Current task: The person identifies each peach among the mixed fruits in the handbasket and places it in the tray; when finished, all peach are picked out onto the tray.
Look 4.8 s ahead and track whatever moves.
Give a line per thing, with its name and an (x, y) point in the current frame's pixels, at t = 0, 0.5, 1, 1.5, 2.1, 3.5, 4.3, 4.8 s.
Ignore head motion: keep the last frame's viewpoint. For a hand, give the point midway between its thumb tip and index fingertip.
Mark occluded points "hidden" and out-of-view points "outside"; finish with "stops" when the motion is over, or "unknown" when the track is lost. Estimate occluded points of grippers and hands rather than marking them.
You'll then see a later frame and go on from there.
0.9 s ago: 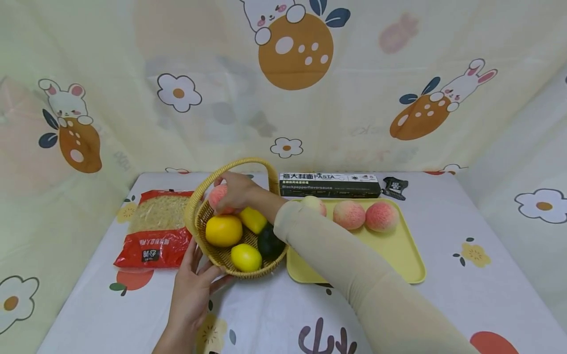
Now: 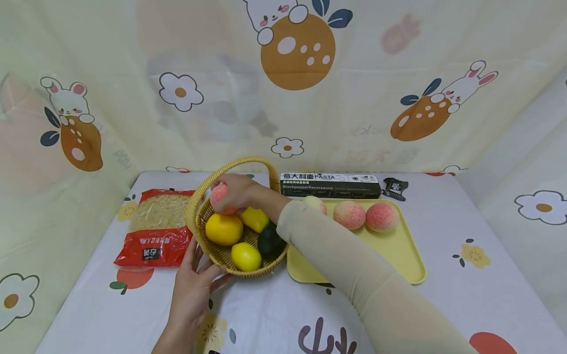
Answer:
pink peach: (223, 199) (224, 202) (240, 211) (274, 218) (329, 230) (313, 252) (319, 252) (321, 252)
right hand: (227, 202) (227, 207) (242, 215) (277, 221) (329, 232) (312, 253) (318, 247) (340, 241)

